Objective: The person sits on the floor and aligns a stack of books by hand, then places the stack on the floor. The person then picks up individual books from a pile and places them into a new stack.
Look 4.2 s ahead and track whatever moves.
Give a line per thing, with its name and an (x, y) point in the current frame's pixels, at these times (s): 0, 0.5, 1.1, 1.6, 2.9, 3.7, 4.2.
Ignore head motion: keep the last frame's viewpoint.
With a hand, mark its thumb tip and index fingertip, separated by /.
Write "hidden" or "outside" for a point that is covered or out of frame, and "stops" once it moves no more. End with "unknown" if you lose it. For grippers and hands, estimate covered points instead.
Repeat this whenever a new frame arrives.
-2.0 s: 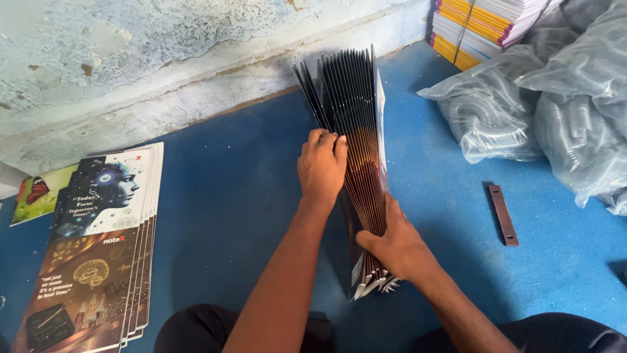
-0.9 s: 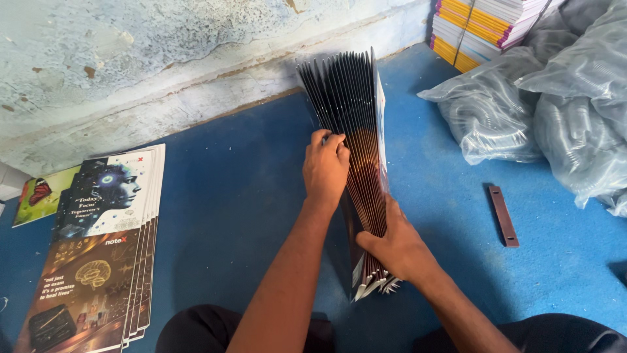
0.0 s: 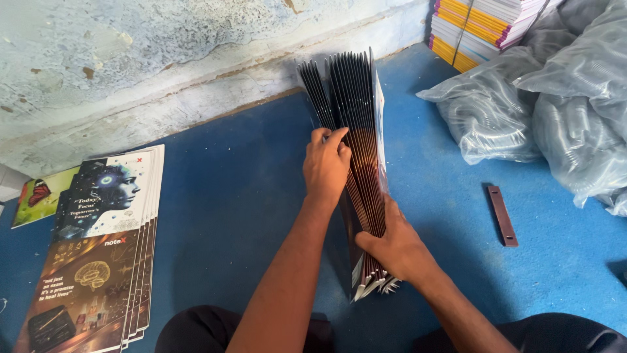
left hand: (344, 145)/(344, 130) (343, 146)/(341, 139) (350, 144)/(341, 139) (348, 148)/(350, 132) (359, 144)/(344, 141) (351, 147)/(354, 131) (351, 144)/(348, 136)

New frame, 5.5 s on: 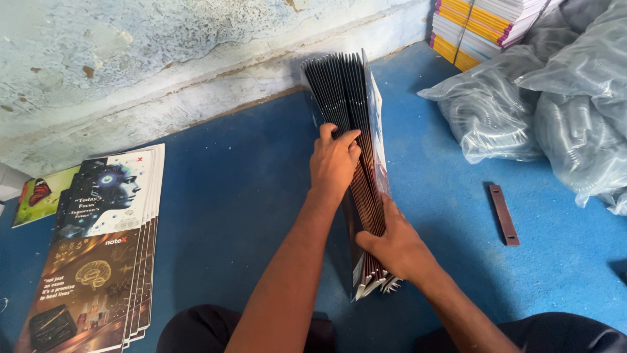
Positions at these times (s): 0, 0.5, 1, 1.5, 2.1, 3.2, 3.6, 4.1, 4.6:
left hand: (355, 146)/(356, 131) (365, 143)/(351, 135) (358, 144)/(351, 132) (357, 146)/(357, 133) (365, 141)/(353, 134) (362, 142)/(358, 136) (365, 146)/(357, 134) (367, 146)/(358, 133) (341, 152)/(373, 130)

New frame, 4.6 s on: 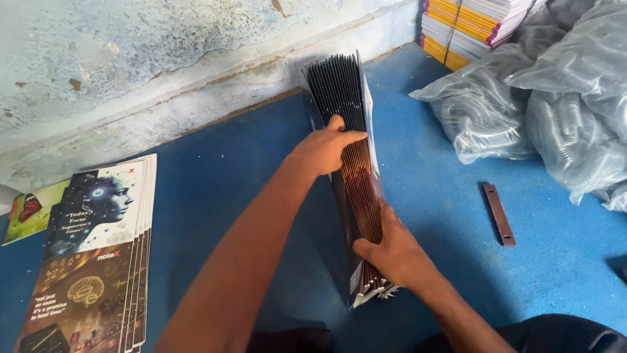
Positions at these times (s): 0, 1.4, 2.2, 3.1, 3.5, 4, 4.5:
stack of folded printed notebook covers: (357, 171) (334, 181) (337, 186) (332, 191) stops
left hand: (334, 158)/(365, 135) (325, 161)/(331, 162) (339, 198)/(322, 163) (264, 207)/(240, 182) (264, 207)/(240, 191) (263, 207)/(239, 187) (259, 210)/(239, 194)
right hand: (359, 245)/(388, 198) (379, 242)/(401, 208) (419, 184)/(417, 156) (420, 186)/(418, 170) (417, 183)/(417, 173) (419, 199)/(415, 166) (404, 201)/(433, 183)

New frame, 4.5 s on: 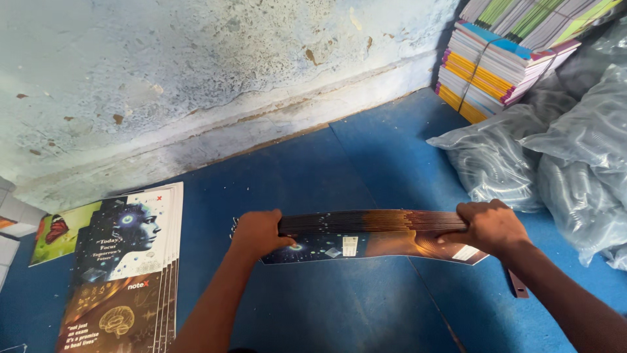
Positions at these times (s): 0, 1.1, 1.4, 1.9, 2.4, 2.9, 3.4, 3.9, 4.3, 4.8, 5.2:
stack of folded printed notebook covers: (365, 229) (360, 199) (354, 222) (352, 237) (354, 239) (350, 237) stops
left hand: (295, 246)/(274, 229) (287, 209)/(277, 196) (290, 240)/(285, 222) (291, 284)/(298, 245) (294, 251)/(282, 246) (291, 255)/(265, 237) (291, 255)/(266, 236) (290, 255)/(265, 236) (292, 251)/(268, 238) (302, 237)/(290, 228) (303, 242)/(289, 228)
right hand: (441, 243)/(468, 226) (458, 201)/(449, 188) (451, 227)/(446, 223) (447, 270)/(437, 250) (432, 267)/(438, 257) (418, 249)/(432, 244) (309, 254)/(311, 225) (303, 250)/(315, 229) (303, 251)/(315, 230) (312, 249)/(312, 235) (322, 260)/(323, 237)

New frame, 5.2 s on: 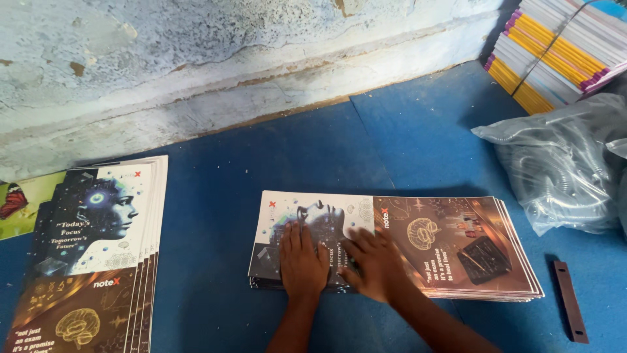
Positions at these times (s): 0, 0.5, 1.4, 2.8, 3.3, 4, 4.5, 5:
left hand: (319, 243)/(302, 224) (319, 242)/(301, 223) (357, 240)/(343, 227) (355, 248)/(343, 225) (385, 249)/(378, 228) (387, 249)/(376, 229) (389, 253)/(375, 231) (393, 249)/(377, 229)
right hand: (341, 269)/(344, 239) (349, 270)/(366, 231) (364, 264)/(366, 233) (384, 258)/(404, 220) (391, 250)/(402, 224) (403, 265)/(407, 229) (414, 270)/(425, 230) (439, 268)/(434, 235)

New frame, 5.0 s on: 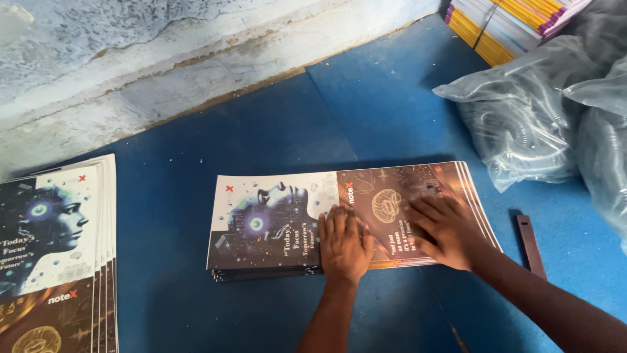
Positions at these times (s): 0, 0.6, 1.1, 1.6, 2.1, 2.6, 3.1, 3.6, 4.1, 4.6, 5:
stack of folded printed notebook covers: (342, 220) (339, 216) (342, 216) (341, 216) (344, 215) (345, 211) (343, 212) (350, 215) (351, 222) (348, 229) (355, 239)
left hand: (365, 227)/(348, 209) (361, 224)/(349, 208) (250, 225)/(226, 205) (243, 229)/(223, 212) (245, 230)/(230, 212) (243, 233)/(225, 216) (236, 230)/(224, 236) (242, 232)/(240, 243) (237, 237)/(230, 246) (230, 231)/(231, 242) (236, 239)/(235, 236)
right hand: (411, 241)/(405, 209) (416, 241)/(417, 204) (416, 241)/(419, 205) (419, 235)/(419, 203) (463, 213)/(478, 192) (468, 213)/(480, 192) (469, 205)/(483, 216) (471, 197)/(479, 214) (475, 201)/(484, 216) (469, 216)/(472, 218) (478, 220)/(476, 212)

